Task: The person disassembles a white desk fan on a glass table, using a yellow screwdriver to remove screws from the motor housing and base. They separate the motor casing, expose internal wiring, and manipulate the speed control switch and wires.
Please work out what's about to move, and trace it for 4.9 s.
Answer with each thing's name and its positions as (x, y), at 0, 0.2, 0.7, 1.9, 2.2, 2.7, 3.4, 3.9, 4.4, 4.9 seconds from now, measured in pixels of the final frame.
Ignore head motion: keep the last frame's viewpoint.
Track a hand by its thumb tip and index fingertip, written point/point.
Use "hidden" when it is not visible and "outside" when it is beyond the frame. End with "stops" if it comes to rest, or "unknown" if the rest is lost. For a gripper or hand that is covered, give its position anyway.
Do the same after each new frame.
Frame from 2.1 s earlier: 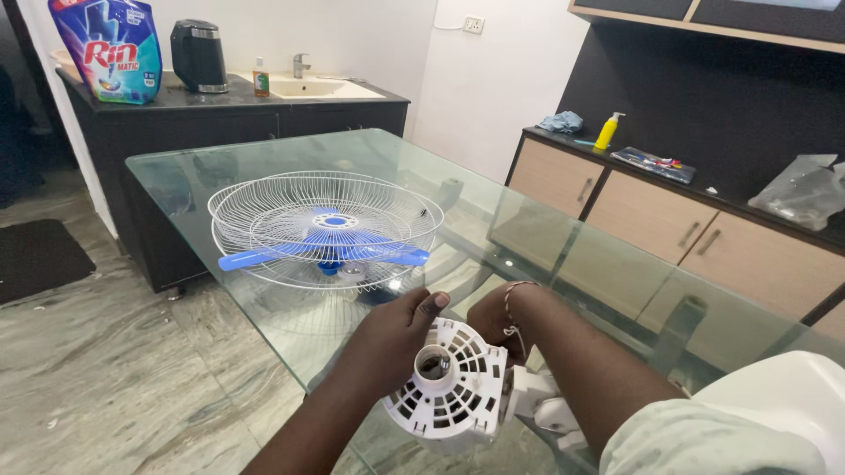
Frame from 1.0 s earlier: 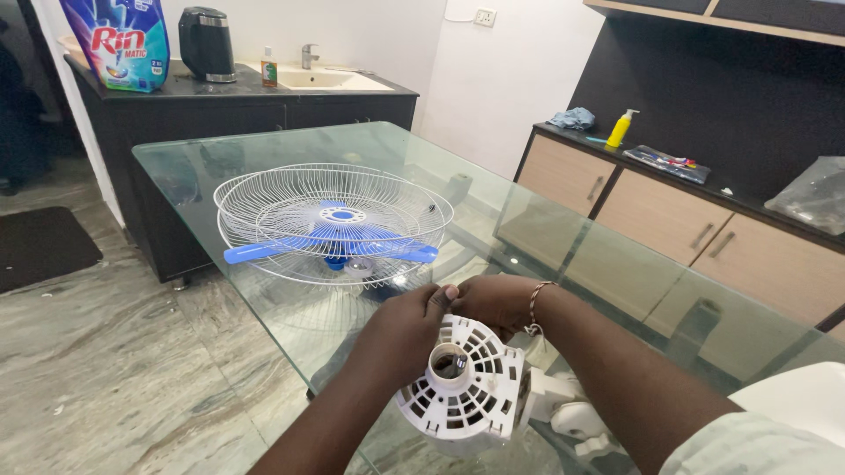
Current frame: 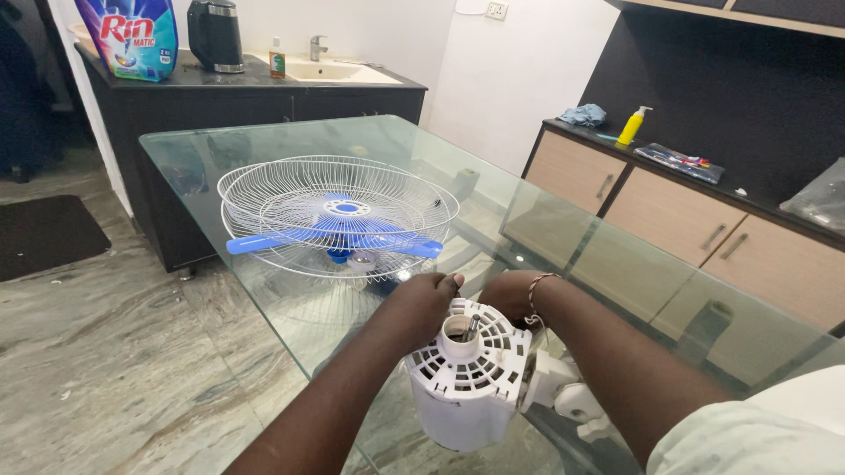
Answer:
white desk fan body: (481, 377) (479, 375) (480, 376) (479, 362) (474, 349) (477, 364) (475, 367) (477, 359) (472, 359) (482, 357)
yellow screwdriver: hidden hidden hidden (515, 243) (489, 393) (491, 415) (495, 432) (477, 407) (479, 390) (472, 400)
left hand: (459, 275)/(453, 295) (459, 277)/(454, 292) (460, 277)/(455, 291) (460, 272)/(442, 293) (452, 267)/(444, 285) (415, 286)/(435, 281) (484, 424)/(423, 330) (486, 424)/(417, 326) (486, 414)/(422, 325) (470, 398)/(425, 323)
right hand: (476, 319)/(497, 329) (482, 326)/(496, 336) (482, 322)/(506, 328) (507, 246)/(527, 236) (482, 406)/(501, 382) (481, 435)/(487, 425) (488, 441)/(490, 431) (478, 426)/(449, 439) (481, 405)/(470, 420) (455, 412)/(449, 431)

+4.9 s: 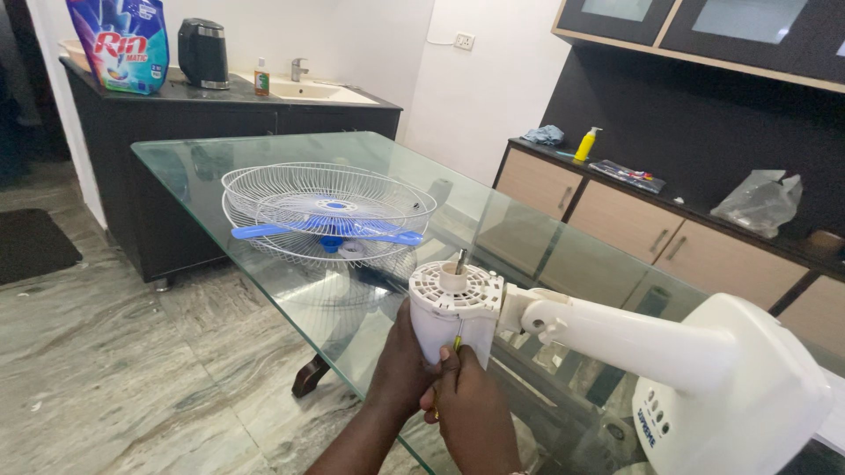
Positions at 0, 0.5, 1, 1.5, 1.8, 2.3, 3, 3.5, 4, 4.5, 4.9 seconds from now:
white desk fan body: (465, 314) (468, 316) (465, 312) (468, 308) (468, 315) (479, 319) (488, 321) (478, 322) (485, 324) (498, 334) (506, 332)
yellow screwdriver: (458, 343) (474, 355) (452, 344) (434, 357) (436, 361) (444, 331) (417, 329) (433, 339) (432, 329) (409, 337) (434, 321)
left hand: (456, 347)/(417, 290) (474, 363)/(422, 292) (455, 355)/(421, 292) (446, 332)/(426, 291) (453, 340)/(427, 293) (441, 325)/(435, 296) (443, 337)/(445, 314) (449, 343)/(424, 292) (453, 346)/(430, 310) (455, 351)/(435, 329) (469, 372)/(439, 317)
right hand: (445, 351)/(440, 371) (477, 371)/(482, 364) (445, 359)/(457, 362) (431, 333)/(421, 359) (436, 335)/(425, 360) (439, 334)/(435, 352) (437, 293)/(415, 300) (427, 349)/(432, 358) (427, 332)/(431, 352) (432, 306)/(419, 310) (442, 310)/(429, 304)

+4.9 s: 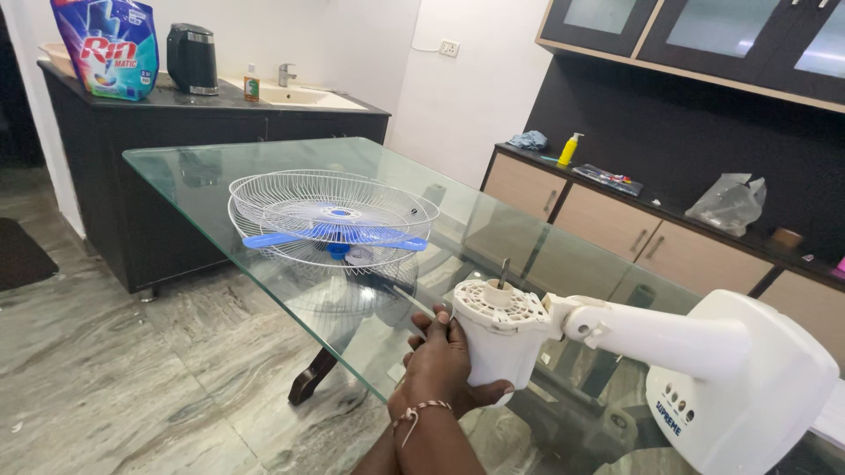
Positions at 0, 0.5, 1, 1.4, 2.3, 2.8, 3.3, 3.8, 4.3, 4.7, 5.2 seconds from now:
white desk fan body: (512, 335) (507, 338) (500, 341) (500, 341) (490, 367) (487, 368) (490, 366) (488, 371) (485, 371) (488, 372) (490, 351)
yellow screwdriver: (441, 327) (412, 367) (418, 364) (411, 349) (424, 355) (421, 342) (425, 342) (435, 369) (415, 348) (411, 344) (417, 339)
left hand: (475, 376)/(443, 323) (484, 392)/(438, 321) (406, 382)/(405, 375) (407, 366)/(403, 363) (423, 363)/(418, 360) (424, 353)/(417, 350) (428, 352)/(411, 356) (443, 373)/(440, 392) (420, 359)/(415, 371) (415, 354)/(408, 362) (417, 351)/(415, 353)
right hand: (449, 316)/(434, 311) (442, 322)/(430, 317) (434, 325)/(425, 325) (434, 362)/(429, 376) (476, 355)/(498, 284) (475, 354)/(502, 286) (477, 350)/(503, 283) (474, 359)/(500, 288) (474, 365)/(491, 287) (477, 366)/(492, 290) (487, 342)/(482, 278)

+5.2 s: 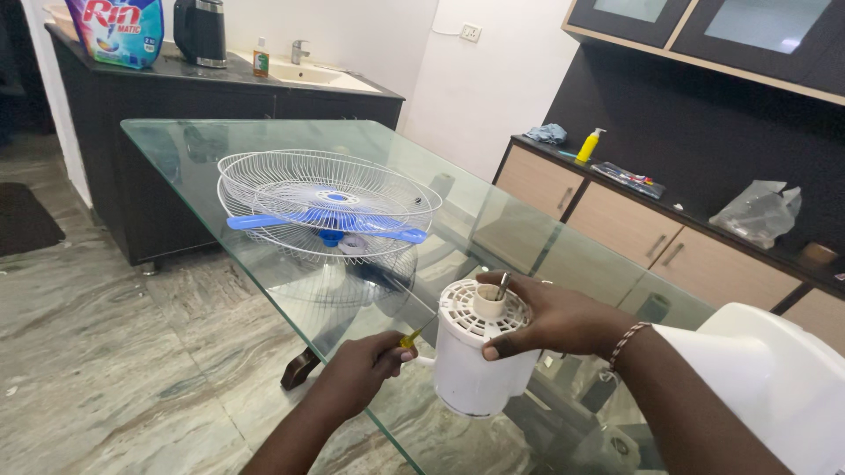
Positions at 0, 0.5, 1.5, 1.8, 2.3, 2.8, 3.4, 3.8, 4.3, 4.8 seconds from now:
yellow screwdriver: (409, 340) (416, 339) (422, 333) (423, 328) (441, 321) hidden hidden hidden hidden hidden
left hand: (408, 354)/(407, 356) (419, 350)/(417, 354) (425, 342)/(429, 349) (424, 339)/(434, 335) (440, 306)/(437, 349) (445, 300)/(460, 335) (439, 299)/(451, 325) (431, 295)/(437, 335) (431, 290)/(425, 335) (429, 306)/(430, 355)
right hand: (481, 354)/(484, 281) (477, 366)/(483, 292) (502, 378)/(487, 290) (504, 375)/(490, 291) (507, 380)/(488, 292) (511, 379)/(487, 290) (502, 378)/(487, 293) stops

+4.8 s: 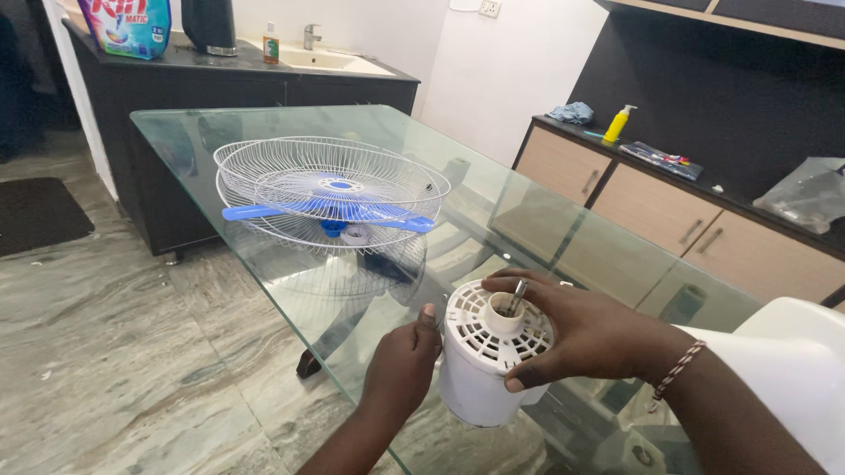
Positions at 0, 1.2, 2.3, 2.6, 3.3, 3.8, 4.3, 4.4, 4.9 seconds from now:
yellow screwdriver: hidden (430, 329) (438, 345) (441, 350) (428, 340) (402, 345) (384, 359) (379, 363) hidden
left hand: (431, 305)/(434, 356) (476, 371)/(423, 357) (469, 353)/(445, 341) (491, 370)/(445, 328) (479, 377)/(426, 356) (472, 305)/(440, 330) (462, 323)/(436, 336) (460, 322)/(436, 335) (490, 348)/(465, 283)
right hand: (503, 388)/(490, 286) (512, 398)/(483, 289) (504, 395)/(490, 286) (504, 395)/(490, 286) (500, 389)/(488, 287) (495, 389)/(489, 289) (490, 381)/(500, 263) (533, 363)/(540, 261) (589, 385)/(606, 311)

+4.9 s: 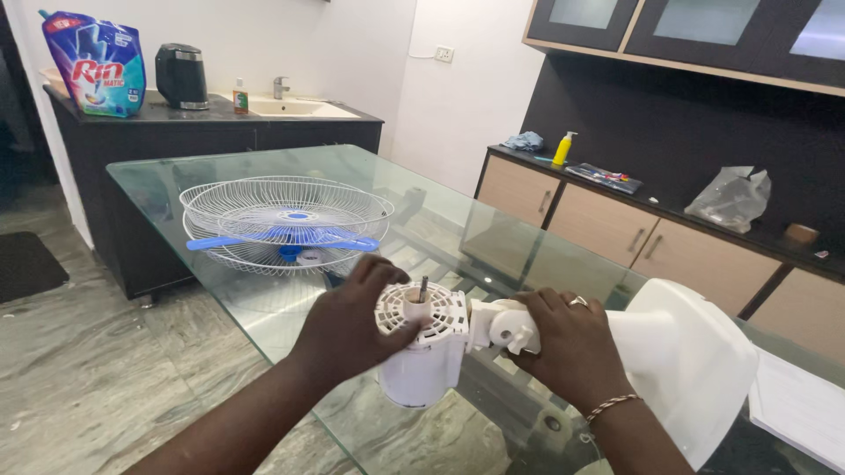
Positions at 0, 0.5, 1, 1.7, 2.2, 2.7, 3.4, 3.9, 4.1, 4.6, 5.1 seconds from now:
white desk fan body: (433, 348) (428, 343) (431, 338) (428, 338) (427, 338) (421, 342) (419, 315) (412, 304) (413, 306) (403, 324) (401, 337)
left hand: (418, 331)/(397, 282) (416, 332)/(422, 286) (407, 334)/(407, 288) (422, 330)/(407, 299) (426, 313)/(422, 302) (416, 308)/(410, 300) (390, 292)/(407, 269) (393, 280)/(408, 257) (396, 279)/(409, 257) (395, 294)/(390, 284) (410, 298)/(403, 288)
right hand: (504, 358)/(514, 296) (502, 350)/(504, 296) (494, 350)/(503, 298) (492, 345)/(504, 297) (491, 342)/(503, 294) (486, 355)/(499, 300) (464, 347)/(472, 296) (437, 446)/(459, 375) (443, 474)/(474, 417) (471, 451)/(499, 407) (458, 451)/(487, 414)

